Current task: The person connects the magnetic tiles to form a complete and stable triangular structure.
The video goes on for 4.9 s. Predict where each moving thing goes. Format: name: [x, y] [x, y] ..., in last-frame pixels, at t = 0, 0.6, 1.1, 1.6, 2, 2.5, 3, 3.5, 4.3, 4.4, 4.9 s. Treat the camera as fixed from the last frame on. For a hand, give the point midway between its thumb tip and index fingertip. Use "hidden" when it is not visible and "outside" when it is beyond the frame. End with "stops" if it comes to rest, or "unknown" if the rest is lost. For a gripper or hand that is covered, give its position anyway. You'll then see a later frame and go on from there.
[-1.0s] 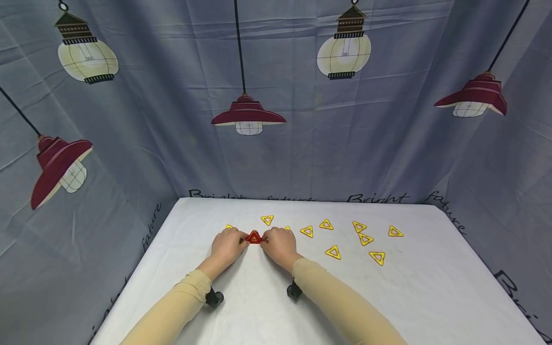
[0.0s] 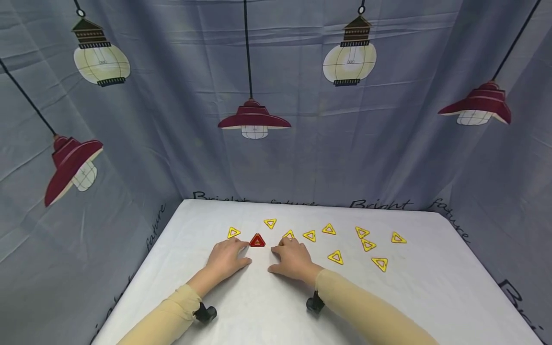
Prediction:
yellow and red triangular tile: hidden [228, 263] [228, 263] [230, 261] [241, 263] [265, 267] [284, 267] [293, 275] stops
yellow and red triangular tile: [336, 258] [336, 258] [336, 258] [336, 258] [335, 255] [330, 258] [321, 270] [320, 276] stops
left hand: [253, 253] [233, 255] [231, 274] [237, 276] [248, 279] [270, 283] [286, 279] [295, 282] [299, 276] stops
right hand: [275, 262] [305, 273] [314, 282] [320, 280] [341, 270] [339, 273] [335, 282] [330, 282] [323, 278] stops

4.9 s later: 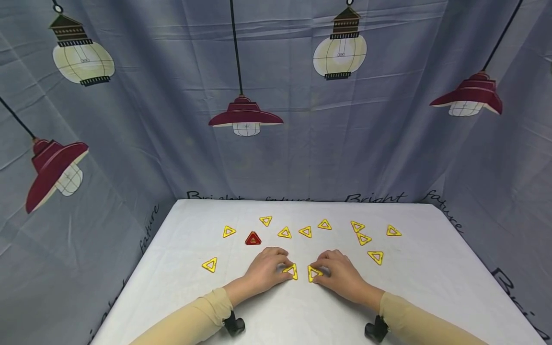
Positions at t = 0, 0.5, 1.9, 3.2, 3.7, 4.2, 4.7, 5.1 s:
yellow and red triangular tile: [313, 273] [309, 271] [299, 270] stops
yellow and red triangular tile: [210, 265] [210, 265] [210, 265] [210, 265] [211, 265] [211, 265] [211, 264] [222, 265]
left hand: [298, 273] [299, 272] [299, 272] [285, 268] [238, 260] [215, 265] [217, 267] [228, 268]
right hand: [316, 275] [313, 272] [304, 272] stops

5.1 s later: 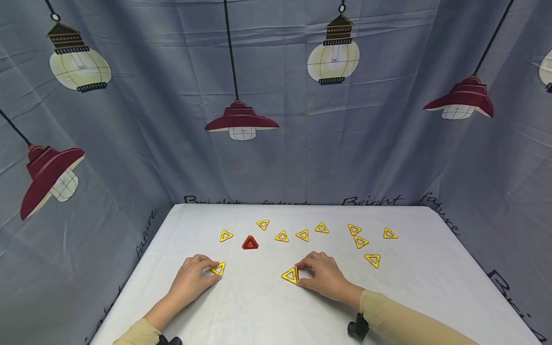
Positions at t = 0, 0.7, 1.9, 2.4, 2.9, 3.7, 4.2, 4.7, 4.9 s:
yellow and red triangular tile: [219, 269] [251, 270] [275, 268] [276, 266] [283, 264] [289, 266] stops
left hand: [225, 273] [257, 272] [280, 272] [282, 269] [286, 266] [289, 271] [292, 272] stops

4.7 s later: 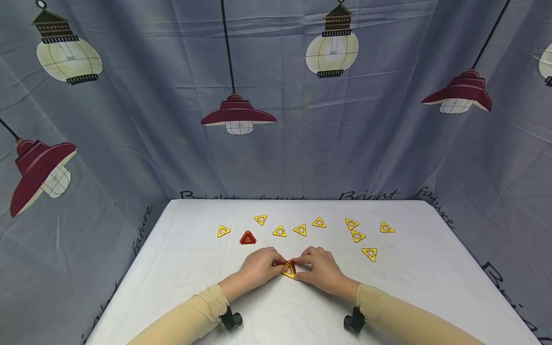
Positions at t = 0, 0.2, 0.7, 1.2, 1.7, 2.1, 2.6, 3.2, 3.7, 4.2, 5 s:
yellow and red triangular tile: [223, 231] [223, 231] [223, 231] [223, 231] [223, 231] [223, 231] [223, 231] [223, 231] [224, 231] [224, 231] [223, 245]
left hand: [292, 269] [291, 269] [289, 268] [289, 267] [286, 274] [285, 268] [247, 232] [226, 229] [226, 230] [226, 231] [226, 245]

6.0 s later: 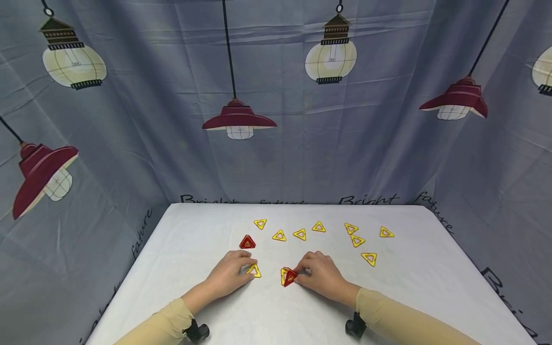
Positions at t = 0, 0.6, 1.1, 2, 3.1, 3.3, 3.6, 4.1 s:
yellow and red triangular tile: [254, 271] [268, 270] [268, 271] [263, 266] [264, 270] [264, 269] [268, 269] [277, 274]
left hand: [260, 270] [274, 270] [274, 271] [270, 270] [269, 272] [268, 272] [272, 274] [284, 274]

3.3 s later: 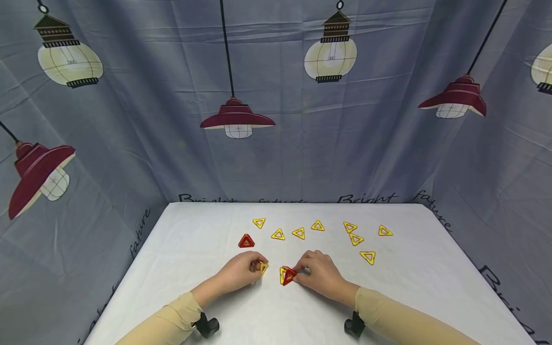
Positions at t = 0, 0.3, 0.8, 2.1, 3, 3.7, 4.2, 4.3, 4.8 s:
yellow and red triangular tile: [289, 276] [288, 275] [289, 275] [289, 275] [288, 275] [286, 275] [274, 272] [271, 272] [258, 267]
yellow and red triangular tile: [263, 268] [267, 268] [276, 273] [282, 272] [283, 271] [280, 271] [269, 269] [267, 268] [254, 264]
left hand: [268, 271] [271, 273] [283, 273] [290, 275] [292, 275] [287, 274] [276, 270] [274, 270] [259, 266]
right hand: [299, 277] [299, 277] [300, 277] [299, 278] [299, 277] [295, 276] [285, 274] [282, 273] [269, 270]

